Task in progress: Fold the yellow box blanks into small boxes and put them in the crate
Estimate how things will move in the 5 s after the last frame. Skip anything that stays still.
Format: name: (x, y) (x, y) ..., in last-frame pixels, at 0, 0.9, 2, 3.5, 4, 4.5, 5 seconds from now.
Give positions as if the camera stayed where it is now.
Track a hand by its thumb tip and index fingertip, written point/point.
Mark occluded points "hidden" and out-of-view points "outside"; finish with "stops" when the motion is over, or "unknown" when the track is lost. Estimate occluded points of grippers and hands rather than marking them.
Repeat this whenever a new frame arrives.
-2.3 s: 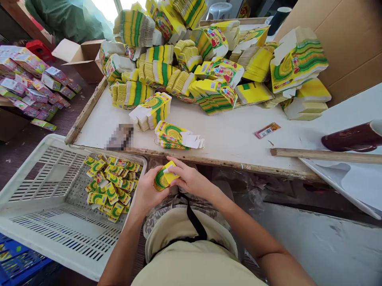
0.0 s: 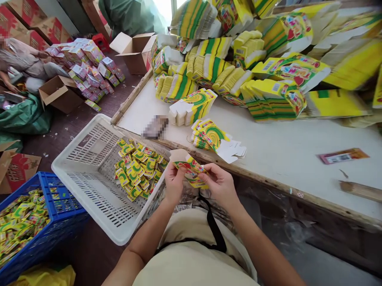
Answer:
yellow printed paper box: (189, 168) (197, 181) (190, 171) hidden hidden hidden hidden
yellow printed paper box: (214, 138) (214, 138) (214, 138) (182, 166) (180, 164) (184, 159) (195, 169)
left hand: (184, 167)/(186, 161) (203, 186)/(196, 166) (187, 177)/(184, 161) unknown
right hand: (197, 174)/(198, 173) (193, 170)/(189, 159) (190, 180)/(196, 157) (191, 174)/(201, 169) (191, 178)/(202, 166) (191, 173)/(195, 165) (205, 173)/(197, 172)

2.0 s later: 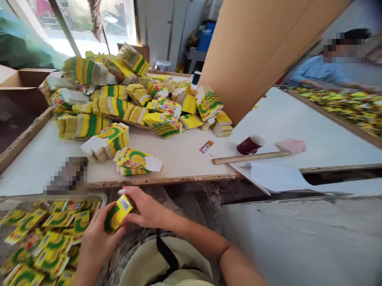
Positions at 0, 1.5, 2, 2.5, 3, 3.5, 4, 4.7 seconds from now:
yellow printed paper box: (137, 160) (101, 217) (98, 214) (105, 205) (120, 210) (132, 219) (128, 210) (111, 213)
right hand: (120, 225)/(119, 195) (112, 220)/(125, 206) (113, 225)/(125, 203) (117, 216)/(120, 205) (129, 208)/(121, 213) (123, 212)/(117, 198) (131, 215)/(121, 195) (127, 209)/(127, 182)

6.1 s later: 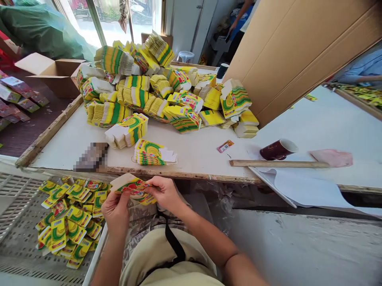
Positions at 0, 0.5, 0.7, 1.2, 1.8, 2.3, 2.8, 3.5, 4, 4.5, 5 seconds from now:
yellow printed paper box: (134, 189) (141, 193) (145, 194) (142, 195) (141, 198) (88, 198) (92, 199) stops
yellow printed paper box: (153, 152) (153, 152) (153, 152) (153, 152) (153, 152) (150, 150) (134, 170) (128, 188) (139, 194) (144, 202) (138, 196)
left hand: (127, 188)/(125, 184) (146, 201)/(138, 182) (149, 202)/(136, 181) (149, 203)/(140, 185) (144, 204)/(138, 190) (106, 203)/(80, 191) (135, 190)/(134, 177) (123, 189)/(122, 187) (144, 203)/(137, 182) (147, 205)/(142, 191) (141, 202)/(135, 188)
right hand: (143, 187)/(141, 187) (142, 198)/(141, 181) (146, 186)/(143, 173) (140, 209)/(134, 183) (149, 206)/(144, 199) (152, 165)/(153, 153) (146, 178)/(146, 163) (139, 191)/(138, 187) (140, 201)/(135, 191) (136, 203)/(138, 175) (144, 200)/(138, 194)

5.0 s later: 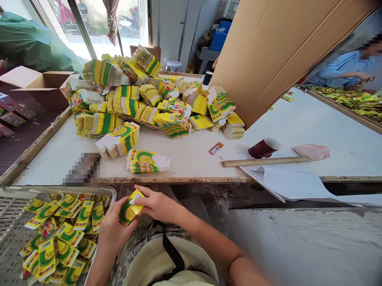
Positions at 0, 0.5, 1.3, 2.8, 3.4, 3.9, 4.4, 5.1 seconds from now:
yellow printed paper box: (131, 207) (116, 209) hidden hidden hidden hidden hidden hidden
yellow printed paper box: (146, 160) (146, 160) (111, 200) (138, 215) (130, 212) (133, 210) hidden hidden
left hand: (135, 213)/(128, 199) (119, 215)/(108, 200) (110, 197)/(118, 185) (145, 216)/(135, 202) (140, 214)/(135, 202) (138, 219)/(131, 203) unknown
right hand: (139, 211)/(132, 205) (134, 207)/(132, 186) (131, 209)/(131, 194) (129, 210)/(129, 193) (128, 224)/(124, 199) (141, 219)/(137, 213) (145, 174)/(146, 161) (152, 167)/(151, 159)

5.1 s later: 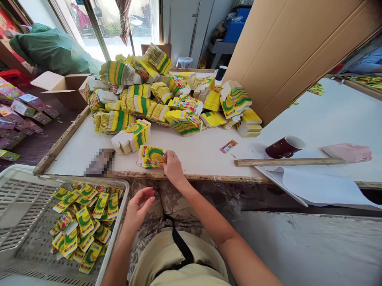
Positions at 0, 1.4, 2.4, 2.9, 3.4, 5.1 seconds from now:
yellow printed paper box: (153, 156) (137, 186) (155, 202) (146, 203) (146, 199) hidden
yellow printed paper box: hidden (157, 158) (157, 158) (157, 158) (157, 158) (134, 185)
left hand: (154, 197)/(153, 189) (133, 188)/(132, 191) (158, 206)/(148, 185) (150, 205)/(142, 189) (148, 208)/(144, 193) unknown
right hand: (163, 163)/(162, 154) (143, 189)/(147, 191) (149, 193)/(146, 178) (149, 205)/(136, 194) (154, 205)/(149, 206) (141, 198)/(142, 185)

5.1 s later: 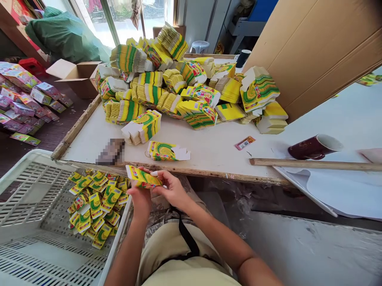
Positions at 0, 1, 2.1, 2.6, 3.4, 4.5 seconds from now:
yellow printed paper box: (143, 177) (164, 194) (154, 188) hidden hidden hidden
yellow printed paper box: (167, 151) (167, 151) (167, 151) (163, 149) (147, 180) (158, 197)
right hand: (150, 190)/(151, 177) (158, 185)/(154, 170) (159, 195)/(155, 184) (173, 158)/(172, 148) (154, 189)/(153, 181) (155, 193)/(152, 172)

